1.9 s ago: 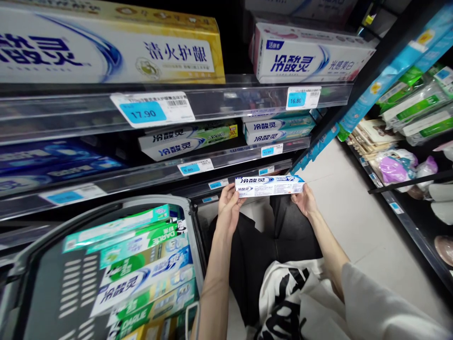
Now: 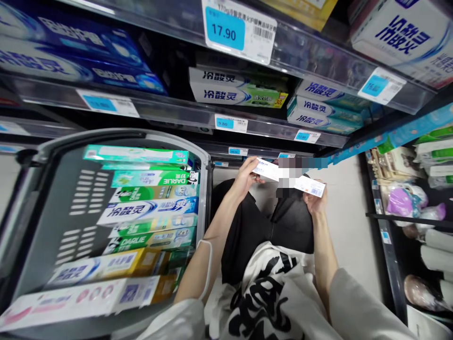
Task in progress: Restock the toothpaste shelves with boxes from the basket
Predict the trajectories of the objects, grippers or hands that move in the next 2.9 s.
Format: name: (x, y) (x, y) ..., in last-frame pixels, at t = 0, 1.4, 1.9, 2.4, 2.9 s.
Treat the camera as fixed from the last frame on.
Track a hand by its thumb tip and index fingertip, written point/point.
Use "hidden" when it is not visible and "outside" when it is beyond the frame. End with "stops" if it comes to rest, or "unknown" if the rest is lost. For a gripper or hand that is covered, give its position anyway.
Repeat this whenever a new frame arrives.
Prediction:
white and blue toothpaste box: (289, 178) (289, 176) (288, 176) (286, 175) (278, 177)
left hand: (260, 160)/(260, 160) (263, 160)/(263, 173) (262, 159)/(263, 170) (258, 157)/(262, 161) (253, 158)/(252, 155)
right hand: (325, 184)/(313, 184) (322, 182)/(307, 189) (321, 182)/(308, 187) (317, 184)/(309, 182) (299, 192)/(308, 180)

